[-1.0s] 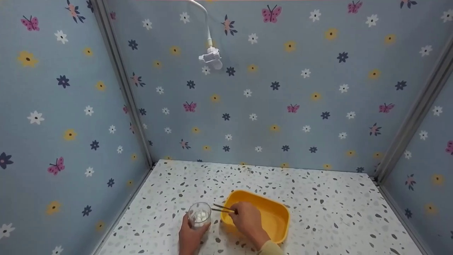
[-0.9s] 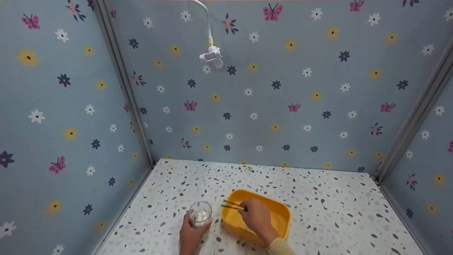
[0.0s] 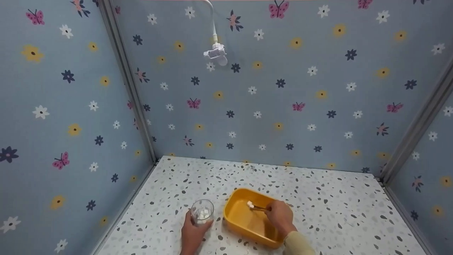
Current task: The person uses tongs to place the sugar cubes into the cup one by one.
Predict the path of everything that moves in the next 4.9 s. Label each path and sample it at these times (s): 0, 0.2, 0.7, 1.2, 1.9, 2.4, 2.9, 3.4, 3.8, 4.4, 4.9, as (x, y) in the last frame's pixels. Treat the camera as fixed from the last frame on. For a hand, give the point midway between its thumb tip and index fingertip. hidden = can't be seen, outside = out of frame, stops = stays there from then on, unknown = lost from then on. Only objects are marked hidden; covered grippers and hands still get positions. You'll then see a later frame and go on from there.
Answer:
metal tongs: (263, 208) (263, 209) (259, 208) (226, 212) (213, 212) (235, 205) (259, 205) (257, 206) (258, 206) (252, 208) (227, 206)
white sugar cube: (252, 206) (252, 206) (248, 204) (215, 208) hidden hidden hidden hidden hidden hidden hidden
white sugar cube: (249, 203) (249, 203) (249, 203) (249, 203) (249, 203) (249, 203) (249, 203) (248, 203) (249, 204) (242, 204) (215, 203)
right hand: (260, 207) (261, 208) (257, 208) (227, 211) (212, 212) (234, 205) (257, 204) (255, 205) (256, 206) (251, 208) (226, 206)

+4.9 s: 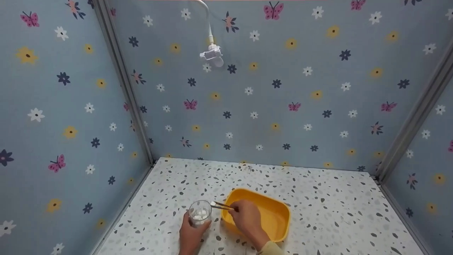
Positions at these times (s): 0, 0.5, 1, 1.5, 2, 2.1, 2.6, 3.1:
metal tongs: (224, 206) (213, 210) (218, 207) (275, 198) (311, 217) (314, 221) (315, 227) (311, 230)
right hand: (224, 207) (214, 209) (219, 206) (274, 201) (311, 223) (313, 226) (314, 233) (310, 239)

